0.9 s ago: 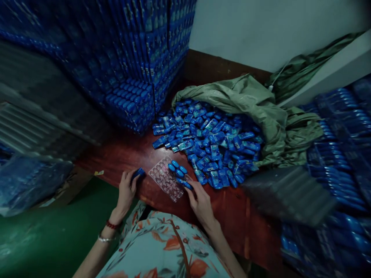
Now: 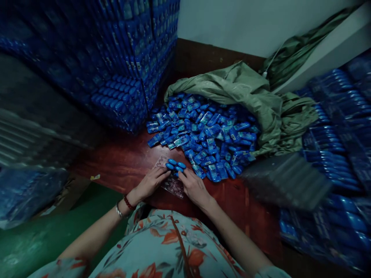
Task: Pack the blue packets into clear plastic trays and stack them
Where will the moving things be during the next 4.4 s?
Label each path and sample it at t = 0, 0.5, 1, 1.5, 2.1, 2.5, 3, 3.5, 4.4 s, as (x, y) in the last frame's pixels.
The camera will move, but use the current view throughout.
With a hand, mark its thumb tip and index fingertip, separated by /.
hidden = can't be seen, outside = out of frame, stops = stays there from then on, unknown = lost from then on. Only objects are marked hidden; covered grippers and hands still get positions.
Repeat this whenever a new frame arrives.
blue packet: hidden hidden hidden hidden (202, 159) (182, 188) (174, 183) (173, 183) (175, 177)
blue packet: hidden hidden hidden hidden hidden (164, 145) (146, 178) (161, 182) hidden
left hand: (164, 177)/(172, 173) (161, 174)/(170, 172) (168, 177)/(175, 176) (159, 152)/(162, 148) (174, 144)/(173, 139) (167, 147)/(168, 145) (149, 183)/(147, 167) (156, 188)/(164, 182) (165, 185)/(173, 174)
right hand: (182, 177)/(176, 174) (182, 179)/(176, 175) (181, 177)/(173, 174) (188, 160)/(188, 154) (198, 158)/(200, 150) (185, 191)/(187, 183) (179, 186)/(172, 184) (181, 186)/(171, 180) (175, 180)/(169, 178)

